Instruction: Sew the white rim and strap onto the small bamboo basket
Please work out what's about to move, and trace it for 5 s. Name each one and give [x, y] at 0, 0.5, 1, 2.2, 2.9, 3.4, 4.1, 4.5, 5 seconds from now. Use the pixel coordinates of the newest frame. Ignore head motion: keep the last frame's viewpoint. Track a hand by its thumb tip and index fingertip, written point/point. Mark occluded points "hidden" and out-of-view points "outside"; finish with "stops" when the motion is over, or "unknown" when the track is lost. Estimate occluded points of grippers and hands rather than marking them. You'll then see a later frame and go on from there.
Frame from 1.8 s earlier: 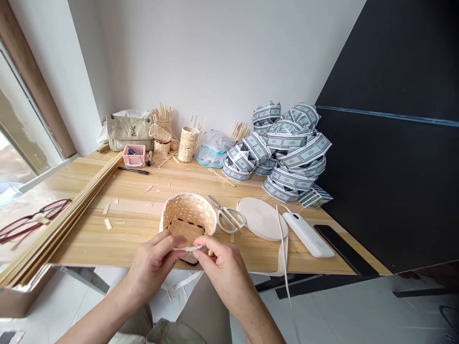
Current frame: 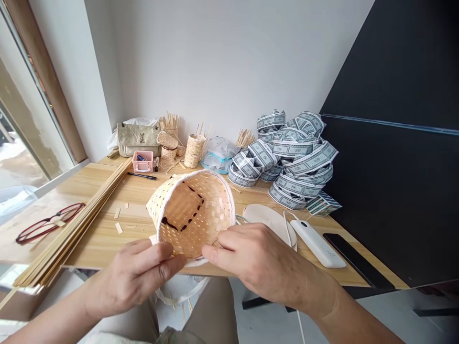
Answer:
small woven bamboo basket with white trim: [194, 216] [195, 219] [208, 284] [198, 268] [191, 235] [190, 221] [196, 219] [197, 219] [190, 213]
sewing needle with thread: [197, 255] [199, 255] [207, 262] hidden hidden [203, 229] [197, 228] [192, 223] [193, 224]
right hand: [218, 250]/[217, 261] [220, 250]/[221, 261] [216, 258]/[205, 266] [208, 243]/[202, 246] [193, 231]/[193, 238] [220, 242]/[210, 246] [211, 236]/[195, 234] [209, 242]/[193, 224] [209, 245]/[192, 225]

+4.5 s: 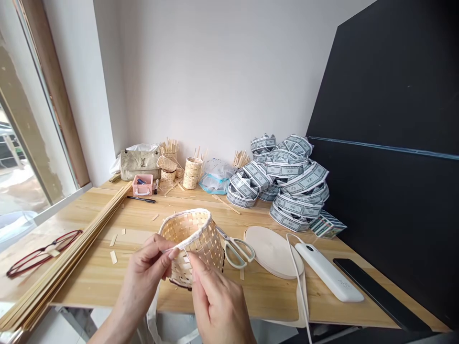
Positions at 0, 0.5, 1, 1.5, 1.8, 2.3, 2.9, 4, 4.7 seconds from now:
small woven bamboo basket with white trim: [191, 247] [185, 240] [170, 223] [178, 230] [181, 236] [174, 235] [171, 242] [193, 294] [189, 248]
sewing needle with thread: [186, 251] [187, 253] [189, 267] [192, 255] [188, 252] [183, 249] [183, 261] [214, 257] [194, 273]
left hand: [177, 249]/[181, 254] [175, 252]/[183, 251] [174, 265]/[184, 256] [180, 271]/[189, 264] [182, 277]/[192, 270] [172, 268]/[182, 265] [169, 285]/[182, 280] [185, 276]/[187, 282] [160, 296]/[173, 293]
right hand: [203, 274]/[187, 253] [203, 276]/[186, 254] [195, 272]/[195, 291] [200, 270]/[192, 252] [200, 276]/[183, 260] [194, 270]/[186, 257] [184, 251]/[183, 261] [220, 235]/[221, 244] [208, 275]/[206, 290]

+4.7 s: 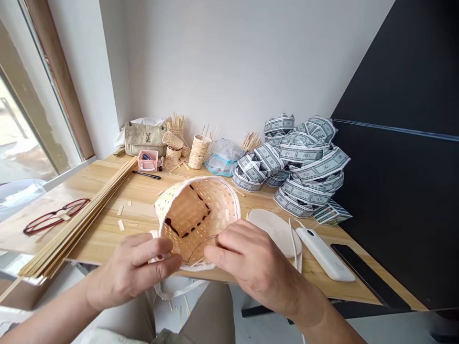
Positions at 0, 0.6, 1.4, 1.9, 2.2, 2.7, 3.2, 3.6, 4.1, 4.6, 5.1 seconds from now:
small woven bamboo basket with white trim: [198, 221] [195, 222] [196, 272] [199, 270] [200, 269] [195, 270] [201, 278] [198, 276] [199, 284] [202, 282] [204, 281]
sewing needle with thread: [203, 244] [198, 256] [199, 257] [197, 258] hidden hidden hidden hidden hidden hidden hidden
left hand: [168, 261]/[181, 260] [164, 263]/[178, 261] [186, 254]/[193, 261] [190, 256]/[196, 266] [193, 252]/[196, 262] [194, 248]/[195, 257] [194, 261]/[194, 263] [189, 259]/[190, 262] [190, 268]/[192, 269] [189, 269]/[193, 270] [195, 264]/[192, 266]
right hand: [218, 246]/[213, 260] [214, 248]/[209, 260] [208, 254]/[200, 261] [203, 257]/[195, 266] [199, 254]/[200, 266] [201, 250]/[201, 262] [205, 261]/[193, 271] [203, 252]/[195, 264] [197, 265]/[191, 275] [199, 271]/[203, 280] [200, 266]/[202, 273]

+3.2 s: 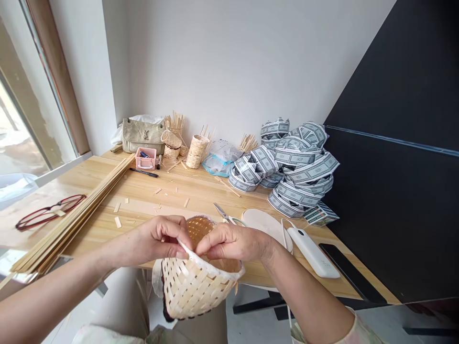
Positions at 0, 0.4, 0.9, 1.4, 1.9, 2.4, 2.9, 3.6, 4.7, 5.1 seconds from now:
small woven bamboo basket with white trim: [199, 273] [196, 271] [197, 279] [200, 277] [202, 275] [189, 255] [186, 232] [188, 232] [176, 231] [177, 229]
sewing needle with thread: hidden hidden hidden hidden hidden hidden hidden [218, 214] [220, 178] [209, 171]
left hand: [193, 256]/[193, 259] [187, 255]/[189, 257] [189, 263]/[190, 264] [188, 264]/[192, 265] [193, 259]/[191, 262] [193, 241]/[189, 246] [184, 222]/[188, 227] [194, 210]/[185, 214] [180, 199]/[176, 205] [175, 199]/[191, 193]
right hand: [203, 257]/[191, 266] [201, 249]/[193, 260] [195, 261]/[189, 271] [197, 266]/[201, 274] [198, 262]/[200, 268] [204, 226]/[199, 231] [200, 223]/[193, 230] [229, 214]/[221, 216] [221, 182]/[216, 186] [211, 174]/[206, 177]

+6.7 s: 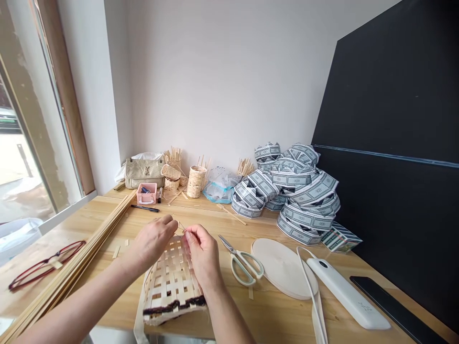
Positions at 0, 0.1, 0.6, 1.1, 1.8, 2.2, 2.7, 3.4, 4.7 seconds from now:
small woven bamboo basket with white trim: [173, 277] [172, 278] [170, 277] [166, 275] [163, 273] [162, 273] [163, 274] [161, 274] [164, 277]
left hand: [171, 228]/[172, 237] [172, 229]/[171, 237] [168, 233]/[171, 239] [168, 235]/[174, 233] [169, 227]/[166, 234] [168, 227]/[166, 235] [166, 228]/[166, 233] [166, 234]/[166, 240] [170, 235]/[171, 251]
right hand: [187, 231]/[183, 236] [187, 233]/[183, 238] [186, 239]/[179, 239] [182, 233]/[179, 233] [183, 240]/[174, 240] [184, 241]/[173, 243] [185, 243]/[173, 244] [180, 235]/[169, 231] [178, 236]/[166, 234]

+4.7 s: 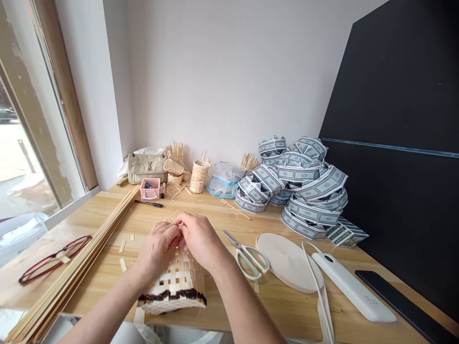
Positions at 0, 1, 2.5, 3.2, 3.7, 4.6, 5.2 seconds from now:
small woven bamboo basket with white trim: [172, 272] [176, 272] [171, 274] [161, 275] [158, 279] [160, 282] [163, 283]
sewing needle with thread: hidden [192, 224] [191, 221] [192, 226] [189, 226] [211, 225] [192, 214]
left hand: [177, 231]/[178, 246] [175, 234]/[176, 239] [166, 232]/[171, 237] [159, 233]/[162, 237] [174, 231]/[160, 235] [173, 231]/[167, 228] [167, 238]/[183, 232]
right hand: [185, 232]/[173, 230] [193, 220]/[192, 223] [195, 230]/[190, 231] [195, 234]/[190, 234] [193, 235]/[188, 236] [215, 235]/[211, 236] [201, 208]/[196, 207]

